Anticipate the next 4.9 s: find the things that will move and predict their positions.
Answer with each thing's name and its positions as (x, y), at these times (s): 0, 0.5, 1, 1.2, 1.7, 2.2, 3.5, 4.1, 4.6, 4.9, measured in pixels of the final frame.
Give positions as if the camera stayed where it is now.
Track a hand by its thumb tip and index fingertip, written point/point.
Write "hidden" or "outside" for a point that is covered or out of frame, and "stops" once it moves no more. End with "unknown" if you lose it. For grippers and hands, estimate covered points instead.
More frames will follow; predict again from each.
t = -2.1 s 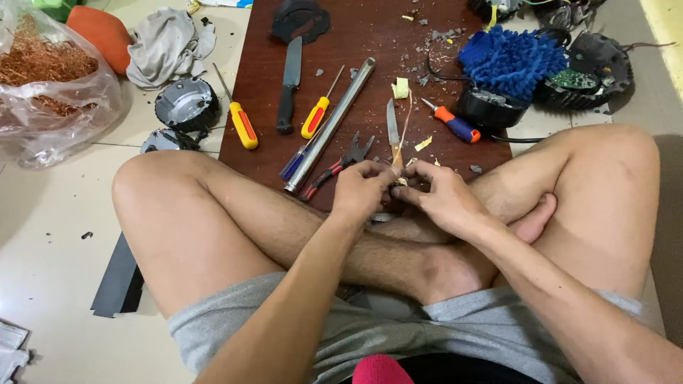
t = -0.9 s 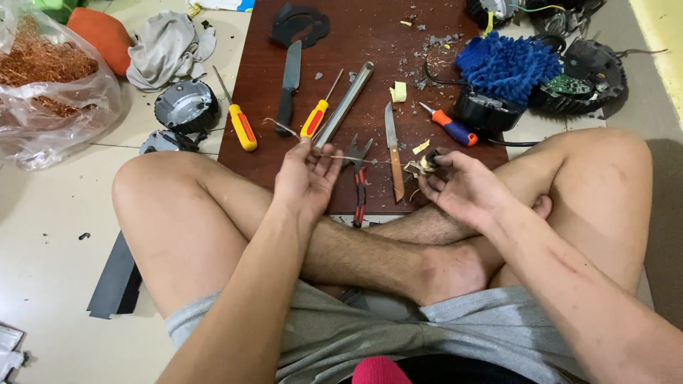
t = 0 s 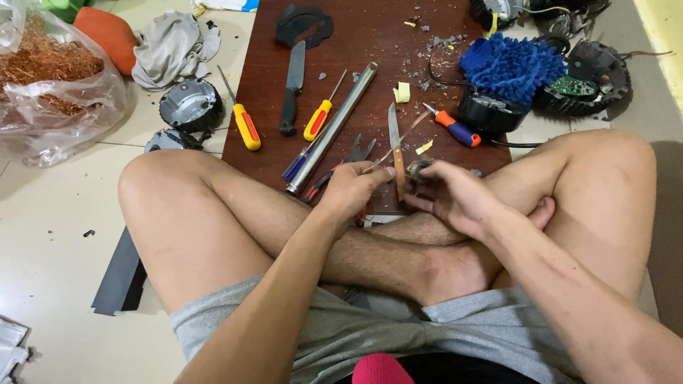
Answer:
small black coil with yellow tape: (420, 170) (419, 177) (418, 176) (419, 171) (420, 177) (435, 156) (403, 189) (399, 173) (376, 161) (379, 172)
strand of copper wire: (393, 147) (321, 151) (347, 183) (369, 192) (425, 150) (416, 186) (458, 230) (402, 220) (407, 218) (431, 219)
left hand: (395, 173)/(392, 178) (340, 138)/(347, 149) (333, 139)/(329, 161) (362, 148)/(342, 168) (442, 188)/(422, 189) (510, 243)/(470, 181) (416, 204)/(402, 192) (392, 159)/(393, 169) (368, 141)/(377, 153) (380, 155)/(380, 170)
right hand: (423, 172)/(417, 162) (421, 176)/(417, 165) (422, 170)/(416, 167) (422, 166)/(424, 166) (417, 177)/(414, 179) (445, 150)/(427, 160) (413, 177)/(420, 189) (411, 155)/(424, 171) (397, 172)/(396, 186) (413, 164)/(420, 183)

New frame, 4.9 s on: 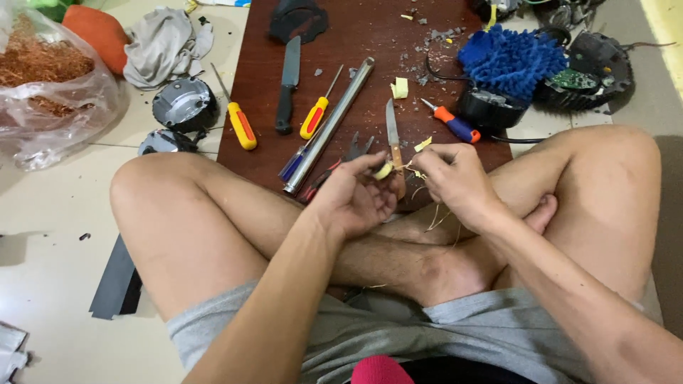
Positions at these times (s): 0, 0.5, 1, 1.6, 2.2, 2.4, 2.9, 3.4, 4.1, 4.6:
small black coil with yellow tape: (381, 170) (397, 173) (392, 160) (390, 155) (408, 186) (410, 195) (388, 170) (396, 184) (386, 155) (393, 165)
strand of copper wire: (435, 219) (437, 229) (435, 235) (432, 242) (440, 242) (458, 245) (453, 243) (447, 241) hidden hidden
left hand: (382, 152)/(382, 167) (399, 157)/(395, 165) (383, 147)/(390, 158) (390, 139)/(380, 152) (413, 178)/(402, 177) (411, 191)/(413, 192) (381, 159)/(379, 169) (396, 171)/(398, 174) (374, 140)/(383, 154) (392, 149)/(385, 161)
right hand: (417, 161)/(424, 181) (420, 175)/(432, 200) (394, 201)/(423, 220) (420, 184)/(419, 156) (427, 182)/(425, 185) (431, 191)/(415, 187) (391, 203)/(411, 209) (428, 181)/(438, 194) (405, 204)/(438, 220) (410, 181)/(417, 180)

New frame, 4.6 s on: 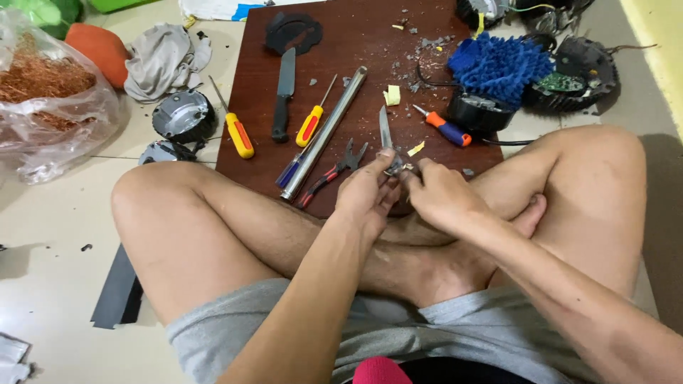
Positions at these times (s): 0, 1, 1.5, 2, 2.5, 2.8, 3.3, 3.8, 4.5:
small black coil with yellow tape: (393, 165) (404, 169) (416, 207) (412, 180) (414, 183) (392, 166) (379, 142) (396, 157) (402, 162)
strand of copper wire: hidden (469, 269) (485, 258) (484, 267) (481, 271) (473, 284) (474, 266) (458, 229) (452, 230)
left hand: (391, 150)/(385, 162) (398, 152)/(413, 166) (420, 199)/(416, 203) (412, 162)/(408, 174) (413, 171)/(416, 171) (392, 150)/(392, 156) (373, 127)/(376, 137) (392, 141)/(389, 158) (399, 164)/(393, 153)
right hand: (409, 180)/(416, 180) (411, 192)/(432, 206) (438, 181)/(438, 196) (434, 184)/(446, 205) (430, 188)/(438, 208) (413, 196)/(433, 216) (408, 166)/(425, 196) (394, 172)/(402, 182) (415, 173)/(419, 140)

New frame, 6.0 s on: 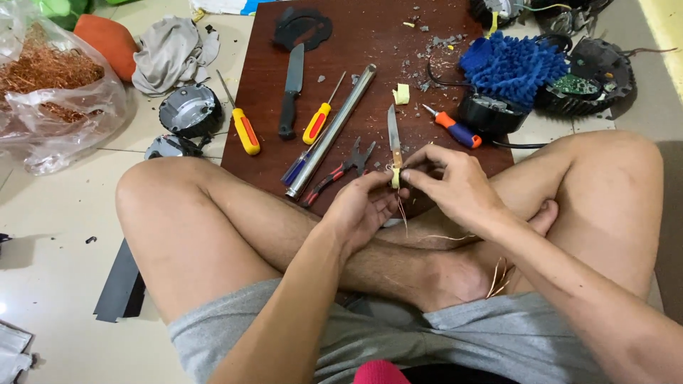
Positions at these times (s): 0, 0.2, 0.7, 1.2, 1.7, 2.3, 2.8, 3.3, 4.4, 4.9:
small black coil with yellow tape: (396, 177) (399, 177) (407, 177) (438, 158) (445, 147) (439, 147) (455, 156) (462, 163) stops
wooden-handled knife: (395, 142) (395, 142) (395, 142) (395, 142) (405, 141) (390, 165) (396, 208) (422, 205) (418, 239) (419, 240)
strand of copper wire: (448, 238) (448, 239) (454, 243) (466, 241) (470, 218) (480, 239) (481, 245) (484, 249) (494, 273) (494, 275)
left hand: (392, 171)/(391, 173) (400, 178)/(396, 174) (400, 181)/(399, 168) (385, 179)/(385, 177) (408, 171)/(385, 164) (388, 166)/(395, 174) (416, 177)/(431, 190) (446, 189)/(448, 197) (447, 174)/(459, 196) (444, 177)/(456, 198)
right hand: (405, 177)/(403, 166) (408, 178)/(406, 167) (408, 185)/(406, 163) (436, 156)/(437, 147) (459, 143)/(451, 143) (448, 137)/(435, 144) (468, 132)/(437, 147) (466, 143)/(445, 158) (460, 145)/(446, 158) (461, 142)/(452, 153)

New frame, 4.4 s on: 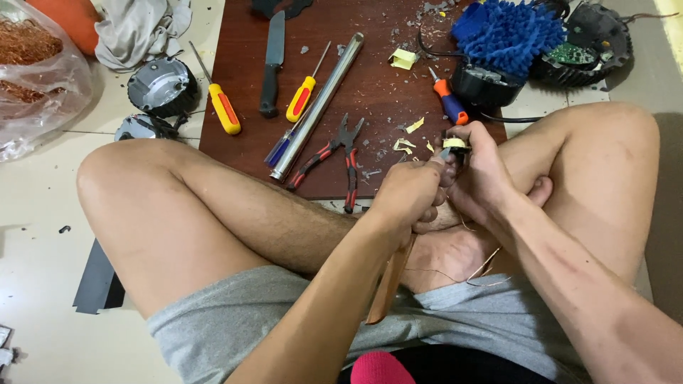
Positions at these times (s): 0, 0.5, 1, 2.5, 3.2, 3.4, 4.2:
small black coil with yellow tape: (456, 148) (454, 148) (448, 151) (445, 155) (439, 160) (435, 177) (437, 162)
wooden-handled knife: (408, 235) (409, 237) (432, 163) (422, 165) (417, 168) (355, 125) (413, 171)
strand of copper wire: (486, 259) (486, 262) (484, 263) (493, 267) (489, 277) (481, 281) (488, 281)
left hand: (439, 157)/(451, 180) (436, 161)/(448, 183) (430, 171)/(430, 183) (417, 172)/(419, 182) (413, 174)/(411, 183) (358, 132)/(359, 142) (417, 172)/(414, 192)
right hand: (452, 124)/(437, 139) (454, 121)/(444, 133) (445, 131)/(440, 141) (436, 139)/(442, 151) (436, 143)/(431, 154) (426, 166)/(419, 175) (432, 147)/(427, 157)

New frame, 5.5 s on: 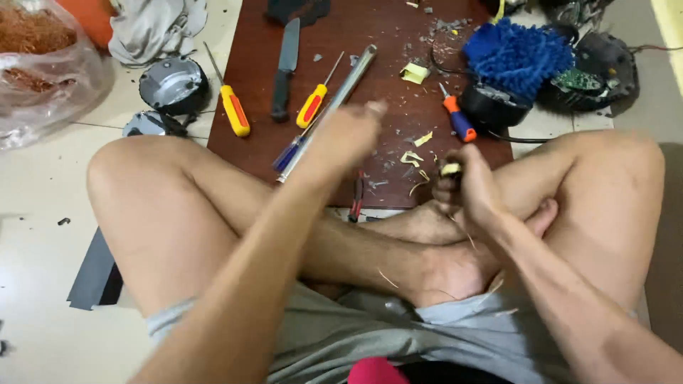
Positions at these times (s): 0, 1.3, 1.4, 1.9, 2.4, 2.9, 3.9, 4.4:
wooden-handled knife: hidden (427, 190) (431, 188) (435, 185) (429, 188) (426, 166) (365, 219) (424, 172)
strand of copper wire: (475, 245) (492, 292) stops
left hand: (376, 107)/(379, 130) (420, 194)/(424, 203) (424, 192)/(427, 203) (426, 192)/(429, 205) (425, 202)/(425, 208) (423, 172)/(425, 180) (424, 187)/(427, 194) (420, 176)/(423, 181)

